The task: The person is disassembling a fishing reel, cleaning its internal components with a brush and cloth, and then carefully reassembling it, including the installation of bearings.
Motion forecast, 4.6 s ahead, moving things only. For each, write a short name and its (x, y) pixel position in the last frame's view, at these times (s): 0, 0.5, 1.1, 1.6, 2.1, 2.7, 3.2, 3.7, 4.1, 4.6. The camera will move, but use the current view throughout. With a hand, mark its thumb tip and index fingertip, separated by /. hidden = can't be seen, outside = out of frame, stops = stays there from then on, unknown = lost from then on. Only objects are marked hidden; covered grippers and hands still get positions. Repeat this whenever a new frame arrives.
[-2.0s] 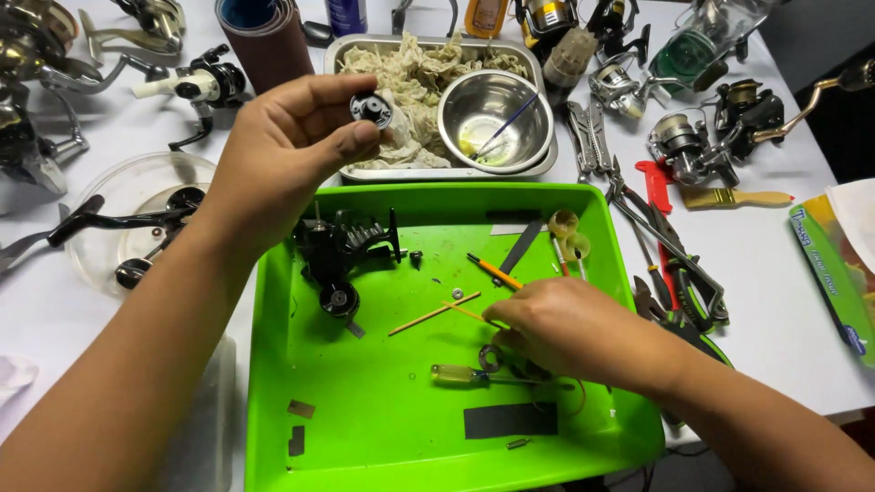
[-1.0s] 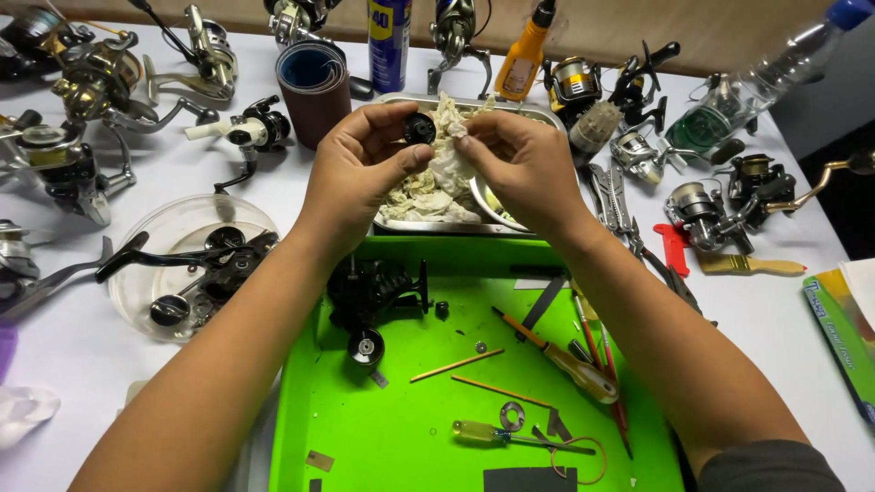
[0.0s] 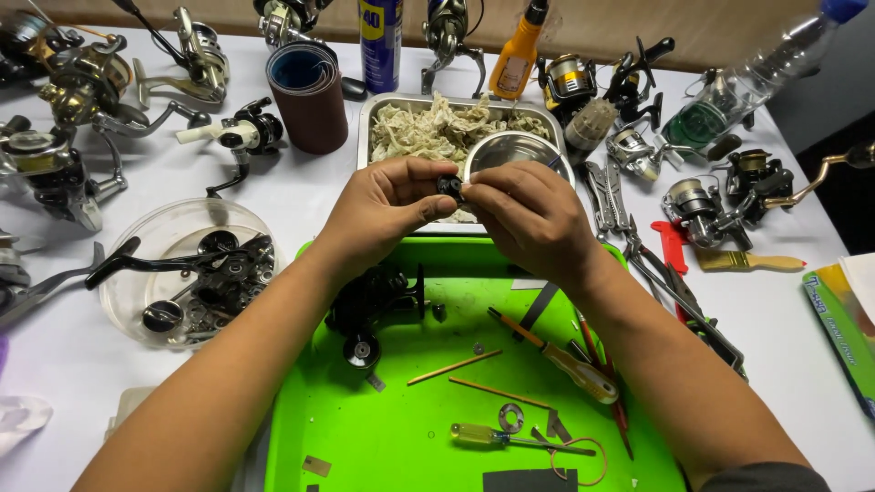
white tissue scrap: (465, 200) (481, 207) (477, 228) (473, 210) (458, 195) (460, 202) (463, 197) (459, 204) stops
left hand: (457, 203)/(456, 168) (454, 199)/(454, 159) (460, 224)/(462, 180) (453, 210)/(450, 163) (451, 205)/(443, 161) (449, 196)/(442, 159) (438, 177)/(447, 151) (446, 196)/(441, 165) stops
right hand: (466, 192)/(461, 195) (481, 180)/(478, 168) (468, 195)/(466, 196) (469, 181)/(473, 174) (457, 200)/(450, 200) (462, 190)/(458, 190) (470, 189)/(464, 182) (461, 190)/(454, 192) stops

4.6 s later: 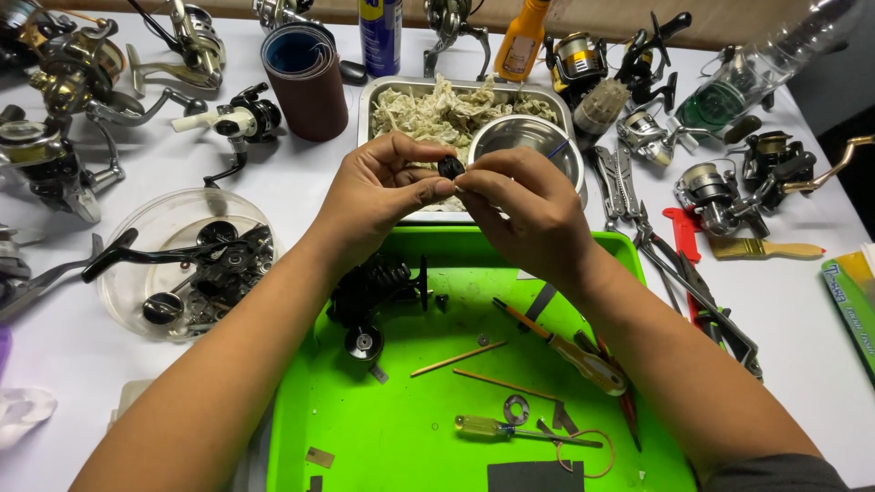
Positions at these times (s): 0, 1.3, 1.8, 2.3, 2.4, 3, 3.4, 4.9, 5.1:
white tissue scrap: (458, 195) (475, 193) (469, 186) (466, 189) (465, 190) (488, 196) (479, 208) (481, 195) (480, 198)
left hand: (449, 188)/(440, 156) (444, 173)/(441, 139) (443, 177)/(442, 141) (444, 178)/(445, 142) (444, 176)/(444, 141) (443, 174)/(442, 139) (453, 188)/(450, 147) (449, 170)/(454, 146) (449, 172)/(454, 150)
right hand: (464, 180)/(457, 182) (482, 171)/(477, 156) (478, 170)/(470, 167) (472, 167)/(462, 177) (473, 165)/(461, 175) (489, 164)/(483, 156) (475, 174)/(474, 168) (481, 161)/(478, 151) (477, 163)/(477, 152)

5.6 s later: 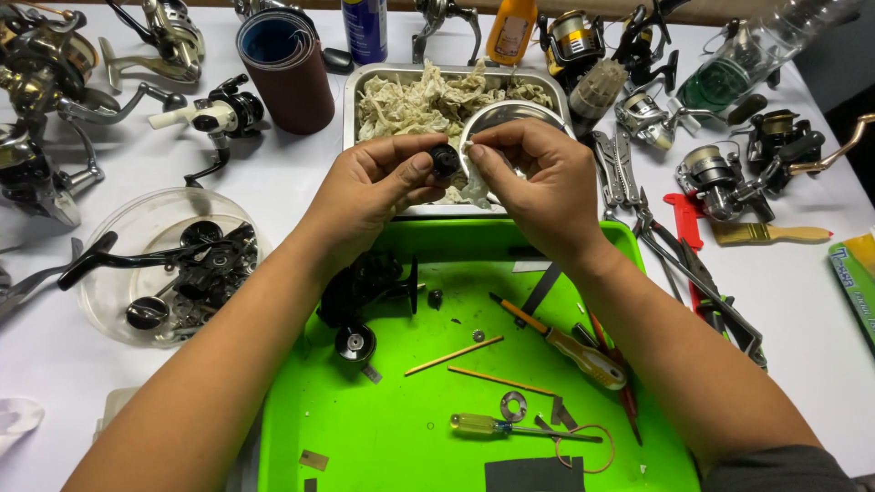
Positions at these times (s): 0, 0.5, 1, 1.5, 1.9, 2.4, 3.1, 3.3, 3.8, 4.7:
small round black reel part: (444, 160) (448, 167) (448, 168) (442, 161) (447, 170) (449, 173) (392, 111) (394, 104) (480, 147) (457, 276)
white tissue scrap: (474, 182) (469, 191) (470, 192) (467, 189) (468, 190) (464, 192) (443, 147) (434, 160) stops
left hand: (432, 154)/(446, 137) (450, 183)/(452, 144) (443, 178)/(451, 152) (435, 153)/(452, 145) (440, 164)/(455, 161) (440, 160)/(453, 159) (376, 113)/(388, 106) (378, 108)/(390, 96) (462, 149)/(486, 131) (439, 284)/(451, 242)
right hand: (474, 146)/(473, 136) (464, 154)/(462, 144) (464, 156)/(455, 149) (460, 159)/(452, 156) (461, 164)/(451, 159) (462, 160)/(451, 160) (446, 129)/(442, 107) (434, 125)/(429, 96) (477, 179)/(489, 123) (457, 299)/(457, 255)

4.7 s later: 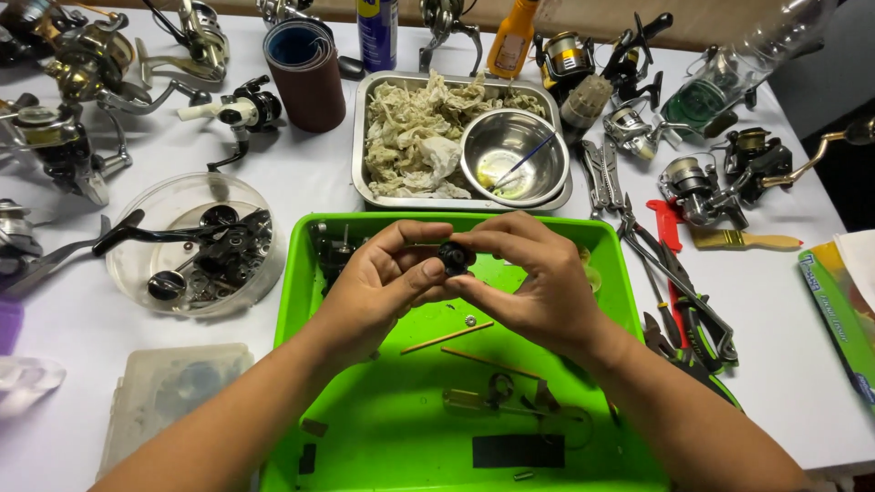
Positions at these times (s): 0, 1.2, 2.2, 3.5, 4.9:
left hand: (437, 263)/(449, 229) (442, 267)/(457, 251) (449, 281)/(446, 246) (442, 265)/(448, 229) (425, 259)/(456, 238)
right hand: (453, 275)/(455, 236) (461, 268)/(456, 256) (459, 258)/(454, 250) (460, 251)/(454, 242) (451, 268)/(449, 236)

